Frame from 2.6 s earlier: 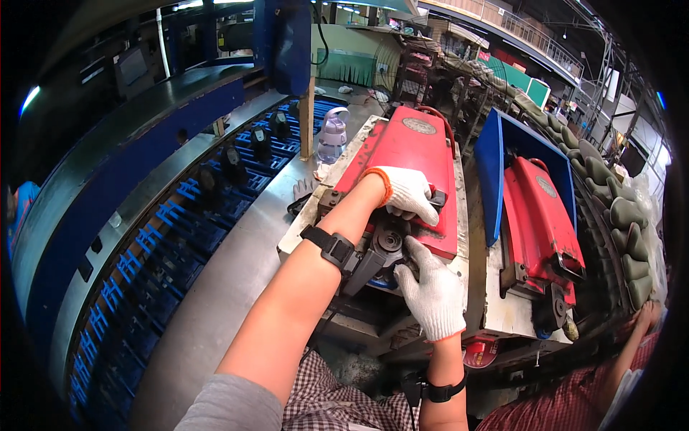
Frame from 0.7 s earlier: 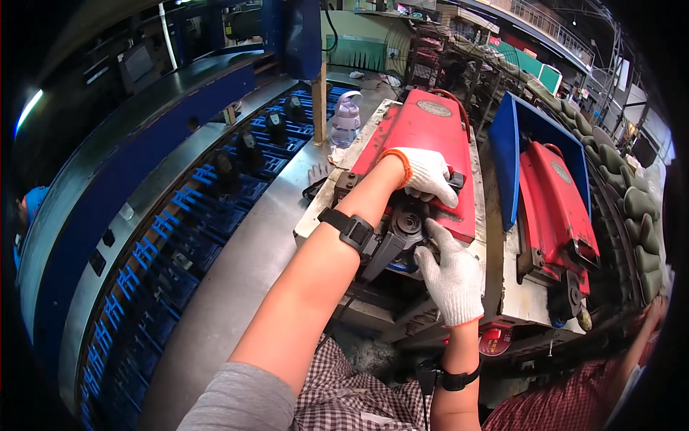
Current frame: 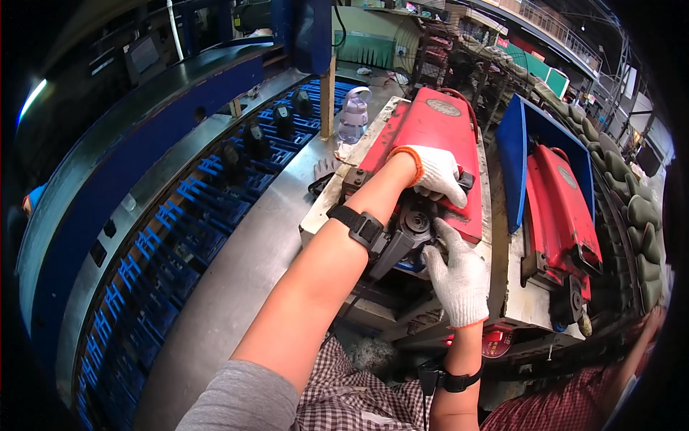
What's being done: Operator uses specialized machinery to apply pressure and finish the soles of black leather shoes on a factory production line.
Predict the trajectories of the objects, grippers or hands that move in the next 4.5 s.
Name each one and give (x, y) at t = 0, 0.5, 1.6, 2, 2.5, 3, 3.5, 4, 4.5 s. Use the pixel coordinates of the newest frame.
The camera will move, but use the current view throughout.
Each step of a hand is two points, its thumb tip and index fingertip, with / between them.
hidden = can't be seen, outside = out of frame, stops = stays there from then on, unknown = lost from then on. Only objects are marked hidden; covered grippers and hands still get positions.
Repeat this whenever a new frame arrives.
locking cam with taped lever: (421, 226) (421, 227) (422, 226) (422, 226) (422, 227) (421, 227) (421, 226) (419, 228) (401, 232)
left hand: (460, 205)/(438, 198) (461, 206)/(438, 198) (461, 208)/(440, 199) (461, 208)/(439, 198) (461, 208)/(440, 198) (462, 208)/(439, 199) (463, 207)/(438, 198) (460, 208)/(439, 197) (458, 175)/(448, 166)
right hand: (430, 250)/(441, 223) (430, 249)/(442, 221) (431, 250)/(443, 221) (431, 249)/(443, 220) (431, 249)/(443, 221) (431, 249)/(442, 221) (431, 248)/(443, 220) (421, 269)/(419, 242) (370, 270)/(371, 230)

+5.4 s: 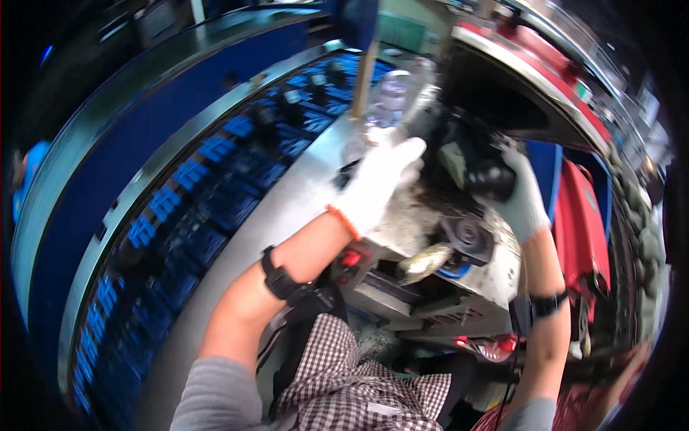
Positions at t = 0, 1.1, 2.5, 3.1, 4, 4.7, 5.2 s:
red press lid with black handle: (527, 81) (527, 81) (527, 81) (527, 81) (505, 163) (490, 163) (483, 157)
locking cam with taped lever: (454, 244) (454, 244) (454, 244) (454, 244) (454, 244) (486, 253) (532, 265)
black leather shoe: (474, 164) (242, 143) hidden hidden hidden hidden hidden
black leather shoe: hidden hidden (391, 188) (465, 162) hidden hidden hidden
left hand: (414, 157)/(431, 142) (246, 160)/(227, 146) (336, 169)/(377, 169) outside (505, 154)/(491, 150) (479, 201)/(460, 194) (474, 195)/(457, 188)
right hand: (505, 152)/(485, 143) (513, 235)/(512, 215) (422, 216)/(433, 163) (472, 141)/(483, 133) (403, 291)/(389, 292) (438, 258)/(417, 254) (565, 310)/(571, 296)

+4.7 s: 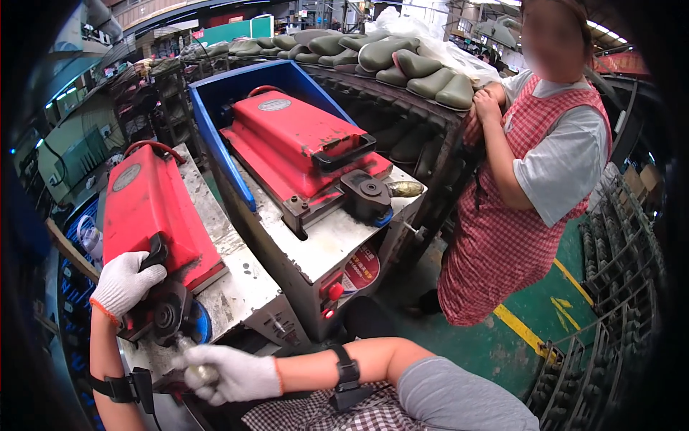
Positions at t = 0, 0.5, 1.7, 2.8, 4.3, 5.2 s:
locking cam with taped lever: (382, 190) (382, 190) (374, 199) (378, 203) stops
locking cam with taped lever: (175, 329) (180, 315) (180, 315) (180, 315) (166, 319) (174, 314)
black leather shoe: hidden hidden hidden (318, 161) (78, 388) hidden
left hand: (162, 271)/(153, 281) (157, 270)/(149, 280) (324, 217)/(326, 189) (285, 109)/(262, 65) (96, 384)/(78, 376) (187, 256)/(173, 264)
right hand: (186, 349)/(178, 360) (334, 224)/(326, 206) (386, 228)/(383, 206) (326, 132)/(317, 148) (214, 301)/(194, 288) (201, 318)/(181, 282)

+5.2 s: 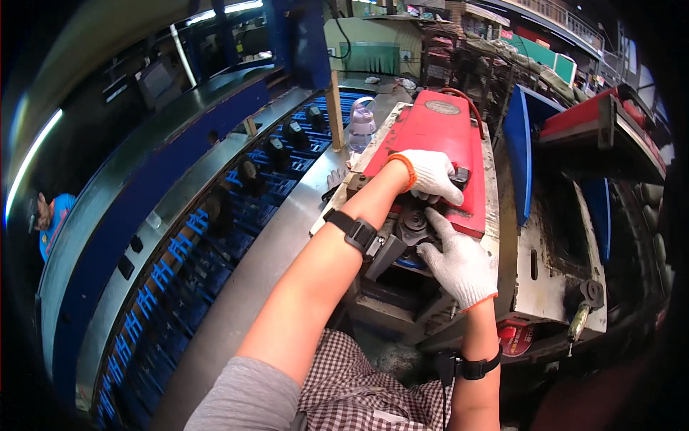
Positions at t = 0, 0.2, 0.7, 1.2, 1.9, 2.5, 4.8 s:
red press lid with black handle: (435, 145) (434, 146) (433, 145) (435, 145) (434, 147) (433, 146) (471, 171)
left hand: (460, 205)/(440, 198) (457, 204)/(437, 198) (454, 205)/(435, 197) (457, 205)/(438, 198) (462, 206)/(440, 197) (459, 205)/(437, 196) (389, 260)/(421, 199)
right hand: (425, 249)/(435, 214) (423, 247)/(433, 214) (420, 248)/(430, 217) (422, 248)/(432, 217) (426, 248)/(438, 217) (425, 247)/(436, 214) (440, 317)/(465, 239)

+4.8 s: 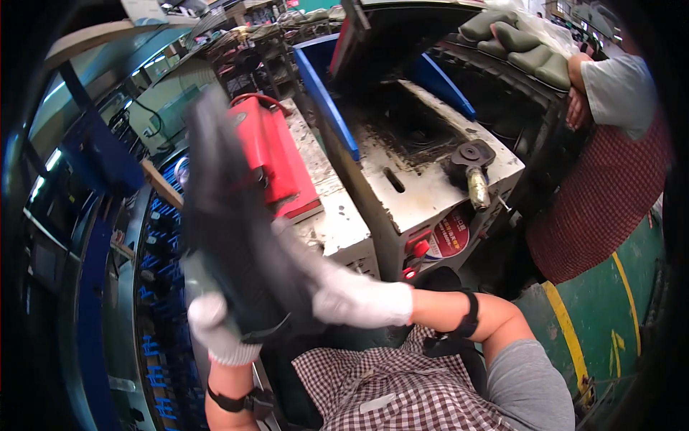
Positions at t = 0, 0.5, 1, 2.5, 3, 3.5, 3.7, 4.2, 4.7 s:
red press lid with black handle: (393, 32) (393, 32) (389, 33) (397, 100) stops
black leather shoe: (239, 232) (400, 110) (401, 117) hidden hidden hidden hidden hidden hidden
left hand: (212, 301)/(219, 228) outside outside (422, 150)/(433, 112) (249, 197)/(241, 181) (252, 193)/(233, 196) stops
right hand: (302, 306)/(278, 227) (420, 102)/(412, 86) (405, 131)/(406, 104) (464, 140)/(450, 118) (417, 117)/(423, 122) stops

